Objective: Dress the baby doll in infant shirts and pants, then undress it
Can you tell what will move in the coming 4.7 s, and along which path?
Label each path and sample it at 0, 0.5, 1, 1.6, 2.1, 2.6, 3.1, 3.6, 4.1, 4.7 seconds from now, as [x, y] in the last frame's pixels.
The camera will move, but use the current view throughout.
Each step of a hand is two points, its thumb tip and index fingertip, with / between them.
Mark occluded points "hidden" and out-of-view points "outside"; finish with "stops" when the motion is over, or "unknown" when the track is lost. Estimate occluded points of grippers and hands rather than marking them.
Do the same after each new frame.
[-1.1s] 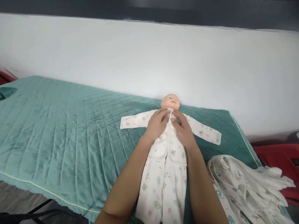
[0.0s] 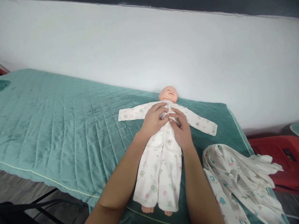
left hand: [168, 116]/[169, 114] [168, 116]/[169, 116] [165, 124]/[168, 126] [166, 130]/[166, 128] [167, 129]/[172, 124] [160, 117]/[159, 118] [150, 111]/[149, 113] [149, 110]/[149, 104] [144, 105]/[145, 102] [143, 112]/[148, 105]
right hand: [171, 120]/[168, 116] [171, 120]/[172, 116] [168, 128]/[170, 113] [167, 127]/[170, 113] [169, 122]/[172, 121] [182, 116]/[185, 116] [181, 118]/[182, 113] [183, 117]/[187, 111] [190, 109]/[187, 109] [186, 119]/[180, 108]

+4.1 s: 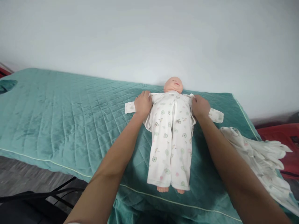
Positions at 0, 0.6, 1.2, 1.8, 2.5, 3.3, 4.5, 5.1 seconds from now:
baby doll: [172, 118] [172, 118] [172, 119] [171, 119] [173, 120] [178, 121] [173, 119] [171, 119]
white patterned infant shirt: [172, 111] [172, 112] [148, 119] [146, 118] [147, 118] [152, 116] [149, 117] [196, 122]
left hand: [149, 97]/[150, 94] [149, 104]/[153, 96] [150, 107]/[149, 97] [143, 100]/[144, 97] [143, 100]/[145, 101] [139, 104]/[142, 99] [141, 105]/[142, 95] [194, 107]/[194, 106]
right hand: [195, 99]/[192, 99] [192, 108]/[185, 98] [192, 107]/[191, 97] [148, 99]/[146, 97] [148, 104]/[147, 103] [157, 99]/[156, 96] [194, 105]/[193, 100] [199, 105]/[199, 104]

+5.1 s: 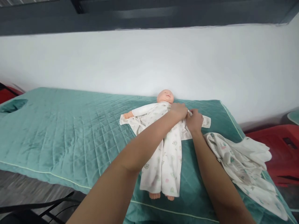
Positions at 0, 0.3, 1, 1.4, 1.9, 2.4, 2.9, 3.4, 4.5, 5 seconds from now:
baby doll: [164, 128] [161, 125] [158, 124] [153, 122] [157, 128] [160, 123] stops
white patterned infant shirt: [186, 129] [185, 125] [183, 126] [181, 124] [185, 127] [194, 124] stops
white patterned infant pants: [164, 158] [164, 158] [164, 158] [164, 158] [164, 158] [164, 158] [159, 141] [158, 140] [158, 149] [158, 149]
left hand: [183, 115]/[184, 114] [181, 113]/[182, 111] [179, 110]/[181, 107] [172, 106]/[175, 103] [180, 112]/[181, 109] [138, 115]/[141, 117] [144, 112]/[148, 113] [158, 103]/[160, 100] [158, 119]/[160, 120] [157, 121]/[153, 119]
right hand: [188, 113]/[189, 112] [191, 112]/[190, 112] [193, 112]/[193, 112] [193, 111]/[195, 112] [202, 110]/[204, 107] [180, 111]/[180, 116] [174, 112]/[176, 119] [174, 112]/[176, 113] [166, 119]/[164, 110] [167, 122]/[168, 121]

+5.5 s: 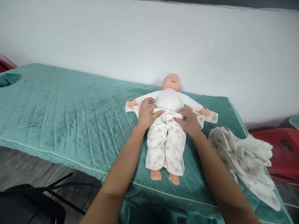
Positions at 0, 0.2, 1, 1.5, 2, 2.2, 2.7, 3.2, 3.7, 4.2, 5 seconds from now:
white patterned infant pants: [167, 141] [167, 140] [169, 145] [168, 146] [168, 148] [168, 146] [168, 145] [167, 145] [169, 143] [168, 148] [170, 148]
left hand: [163, 111]/[156, 112] [158, 111]/[153, 114] [161, 128]/[155, 128] [159, 126]/[155, 127] [158, 126]/[154, 127] [157, 125]/[154, 127] [157, 125]/[155, 127] [158, 124]/[155, 126] [161, 121]/[157, 123] [160, 129]/[155, 131] [160, 125]/[157, 123]
right hand: [174, 117]/[179, 119] [176, 116]/[180, 119] [180, 118]/[182, 120] [180, 122]/[185, 122] [183, 124]/[185, 123] [187, 116]/[186, 111] [183, 110]/[180, 110] [183, 108]/[183, 114] [185, 111]/[182, 110] [174, 126]/[177, 122] [177, 128]/[180, 130]

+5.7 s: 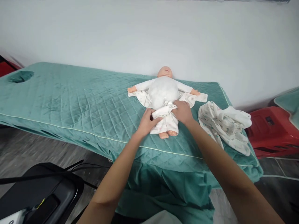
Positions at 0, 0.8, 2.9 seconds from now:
white patterned infant pants: [165, 119] [166, 122] [180, 131]
left hand: [160, 118]/[157, 116] [166, 139]/[161, 119] [113, 57]/[124, 58]
right hand: [173, 109]/[172, 107] [173, 115]/[172, 114] [231, 105]/[214, 120]

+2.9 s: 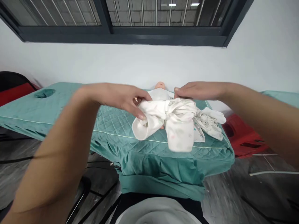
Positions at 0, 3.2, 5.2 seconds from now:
baby doll: [160, 94] [120, 95] [120, 92]
white patterned infant shirt: [176, 104] [176, 104] [165, 114]
white patterned infant pants: [167, 118] [141, 120] [161, 116]
left hand: [136, 82]/[138, 81] [111, 93]/[114, 98] [157, 115]/[154, 108]

